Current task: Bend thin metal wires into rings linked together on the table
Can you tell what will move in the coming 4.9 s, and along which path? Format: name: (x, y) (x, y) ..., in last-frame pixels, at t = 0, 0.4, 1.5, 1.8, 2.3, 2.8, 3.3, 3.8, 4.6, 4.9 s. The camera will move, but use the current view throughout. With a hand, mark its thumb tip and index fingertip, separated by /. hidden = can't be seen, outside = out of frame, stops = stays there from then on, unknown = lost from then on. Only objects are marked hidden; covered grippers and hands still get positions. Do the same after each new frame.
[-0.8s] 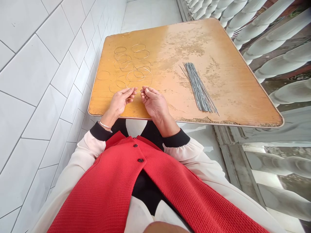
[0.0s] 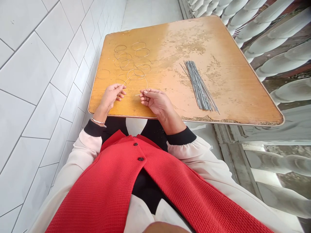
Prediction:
thin metal wire: (136, 84) (136, 84) (140, 82) (140, 82) (138, 85) (137, 88) (137, 83) (138, 82) (136, 95) (139, 94)
left hand: (124, 83)/(125, 89) (129, 87)/(129, 89) (134, 88)/(135, 90) (132, 87)/(133, 91) (128, 88)/(127, 94) (131, 90)/(131, 95) (136, 94)/(138, 95) (134, 93)/(137, 97) (133, 87)/(131, 92) (134, 88)/(132, 95)
right hand: (142, 93)/(142, 92) (139, 92)/(141, 92) (139, 93)/(139, 90) (140, 91)/(141, 90) (149, 81)/(146, 86) (144, 83)/(144, 87) (146, 83)/(145, 86) (146, 85)/(145, 87) (141, 86)/(142, 90) (145, 86)/(144, 89)

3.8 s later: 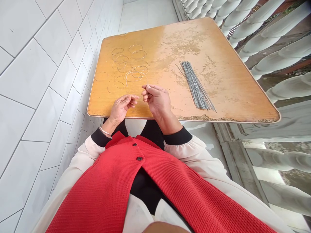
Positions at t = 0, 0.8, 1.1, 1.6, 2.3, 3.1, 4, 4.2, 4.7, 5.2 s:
thin metal wire: (136, 83) (134, 96) (137, 95) (136, 93) (136, 91) (136, 89) (135, 93) stops
left hand: (132, 94)/(135, 99) (131, 88)/(129, 94) (132, 90)/(130, 97) (130, 90)/(132, 95) (131, 91)/(133, 91) (131, 90)/(131, 88) (134, 110)/(139, 82) (134, 110)/(139, 82) (134, 107)/(138, 84) (133, 105)/(136, 84)
right hand: (143, 86)/(143, 88) (139, 88)/(140, 92) (142, 88)/(142, 90) (141, 88)/(139, 91) (140, 89)/(139, 90) (141, 89)/(141, 90) (138, 91)/(138, 92) (138, 92)/(138, 91) (138, 94)/(137, 91) (137, 94)/(137, 92)

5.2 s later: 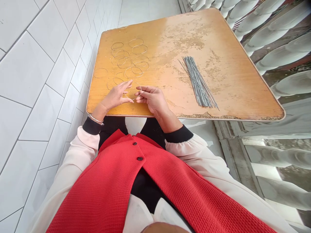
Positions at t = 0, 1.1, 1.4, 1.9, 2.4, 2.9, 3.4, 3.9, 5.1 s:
left hand: (133, 102)/(136, 80) (128, 98)/(130, 96) (129, 97)/(130, 98) (130, 97)/(132, 97) (134, 95)/(136, 99) (136, 90)/(136, 97) (137, 93)/(137, 94) (130, 94)/(131, 94) (125, 86)/(127, 87)
right hand: (137, 91)/(137, 89) (143, 93)/(143, 89) (141, 97)/(139, 95) (136, 96)/(135, 99) (139, 95)/(137, 97) (142, 92)/(137, 96) (142, 92)/(138, 96) (144, 92)/(139, 95) (152, 83)/(148, 84)

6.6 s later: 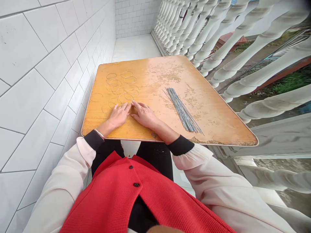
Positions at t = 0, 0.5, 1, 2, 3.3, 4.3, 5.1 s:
thin metal wire: hidden hidden hidden hidden hidden (125, 111) (125, 104)
left hand: (128, 113)/(130, 104) (119, 104)/(123, 99) (122, 124)/(125, 122) (128, 127)/(128, 120) (126, 122)/(128, 116) (108, 110)/(111, 110) (111, 106)/(109, 109)
right hand: (132, 114)/(132, 102) (142, 112)/(137, 109) (166, 111)/(162, 112) (195, 103)/(192, 100) unknown

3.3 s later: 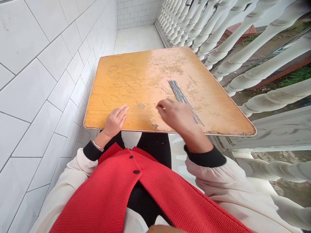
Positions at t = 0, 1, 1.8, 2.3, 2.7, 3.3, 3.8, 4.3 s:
thin metal wire: hidden (127, 104) (127, 97) (130, 92) (128, 94) (126, 97) (127, 101) (129, 101)
left hand: (127, 115)/(129, 108) (110, 103)/(112, 103) (113, 99)/(111, 102) (114, 94)/(116, 100) (116, 97)/(119, 99) (115, 98)/(116, 94) (117, 108)/(120, 104) (120, 117)/(122, 110)

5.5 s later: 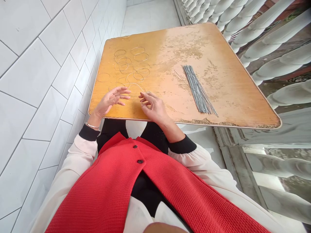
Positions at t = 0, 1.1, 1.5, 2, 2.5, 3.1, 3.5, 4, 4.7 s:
thin metal wire: (136, 86) (136, 97) (137, 99) (138, 101) (136, 90) (136, 98) (136, 100) (136, 101) (134, 98)
left hand: (123, 95)/(126, 90) (128, 92)/(132, 95) (131, 92)/(135, 94) (132, 94)/(136, 95) (126, 91)/(130, 92) (136, 91)/(136, 96) (139, 88)/(136, 96) (140, 86)/(138, 96) (138, 83)/(137, 91)
right hand: (142, 106)/(135, 96) (138, 91)/(136, 95) (140, 88)/(137, 93) (138, 87)/(137, 93) (141, 89)/(140, 91) (139, 92)/(138, 96) (140, 92)/(139, 99) (140, 90)/(139, 97) (139, 95)/(135, 94)

